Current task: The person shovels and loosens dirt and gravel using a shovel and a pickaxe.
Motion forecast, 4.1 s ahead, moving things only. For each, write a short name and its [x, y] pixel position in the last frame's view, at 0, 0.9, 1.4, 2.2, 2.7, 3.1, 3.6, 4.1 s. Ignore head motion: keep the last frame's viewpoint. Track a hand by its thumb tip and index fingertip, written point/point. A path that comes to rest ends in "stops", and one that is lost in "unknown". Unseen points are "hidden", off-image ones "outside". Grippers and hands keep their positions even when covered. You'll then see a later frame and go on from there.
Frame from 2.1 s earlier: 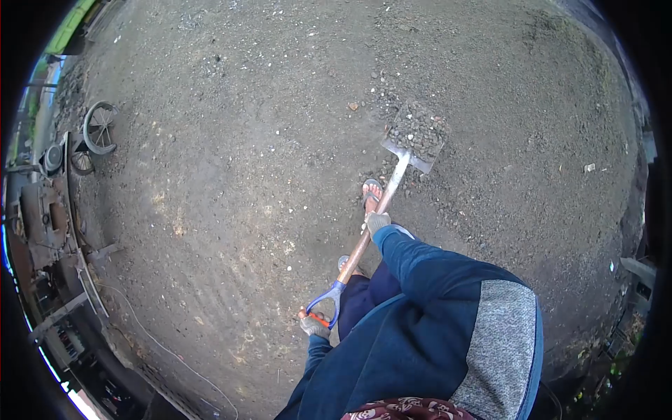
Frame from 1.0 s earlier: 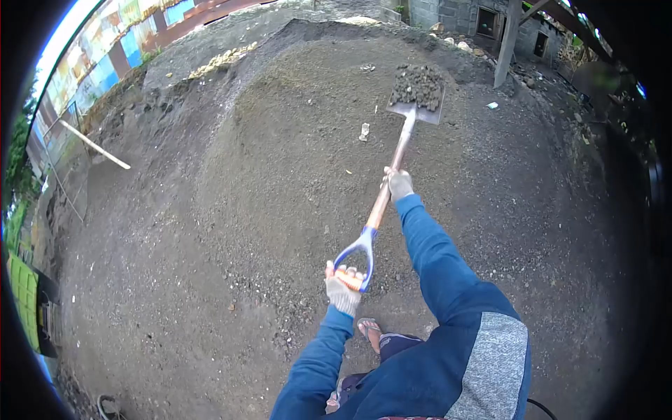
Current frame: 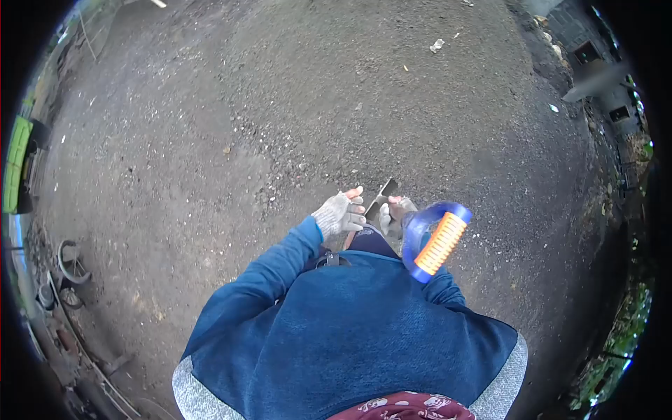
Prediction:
shovel with blue and orange handle: [399, 215] [263, 157] [228, 123] [245, 156] [304, 182] [292, 195] [302, 189] [281, 235]
left hand: [358, 190]/[362, 203] [260, 153]/[259, 155] [240, 128]/[240, 135] [256, 159]/[257, 160] [320, 189]/[321, 191] [302, 195]/[303, 200] [307, 180]/[310, 182] [167, 298]/[189, 290]
right hand: [394, 197]/[387, 202] [320, 158]/[320, 162] [238, 129]/[240, 131] [283, 174]/[284, 177] [349, 199]/[351, 198] [343, 208]/[346, 208] [369, 165]/[353, 171] [281, 212]/[281, 213]

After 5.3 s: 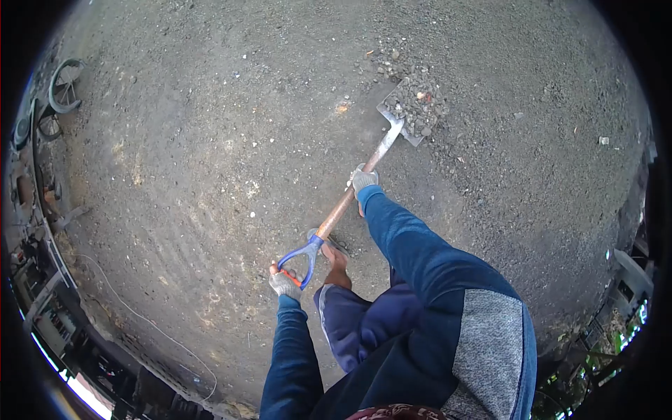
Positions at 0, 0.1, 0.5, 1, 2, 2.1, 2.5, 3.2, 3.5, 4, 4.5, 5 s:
shovel with blue and orange handle: [359, 181] [368, 194] [367, 271] [414, 291] [548, 280] [547, 297] [495, 230] [452, 147] [488, 216] [477, 186] [479, 224] [497, 258]
left hand: [271, 262]/[283, 269] [278, 281]/[291, 287] [290, 364]/[303, 368] [316, 371]/[331, 370] [593, 298]/[583, 294] [554, 260]/[532, 261] [449, 175]/[449, 177] [445, 147]/[430, 144] [493, 226]/[481, 225] [470, 185]/[455, 184] [470, 219]/[459, 221] [481, 243]/[481, 243]
right hand: [359, 166]/[353, 168] [365, 178]/[361, 181] [356, 262]/[357, 263] [411, 290]/[408, 292] [557, 272]/[557, 272] [555, 279]/[553, 276] [574, 317]/[564, 301] [491, 224]/[490, 220] [525, 300]/[525, 297] [513, 264]/[511, 262] [513, 297]/[513, 290] [523, 317]/[525, 311]

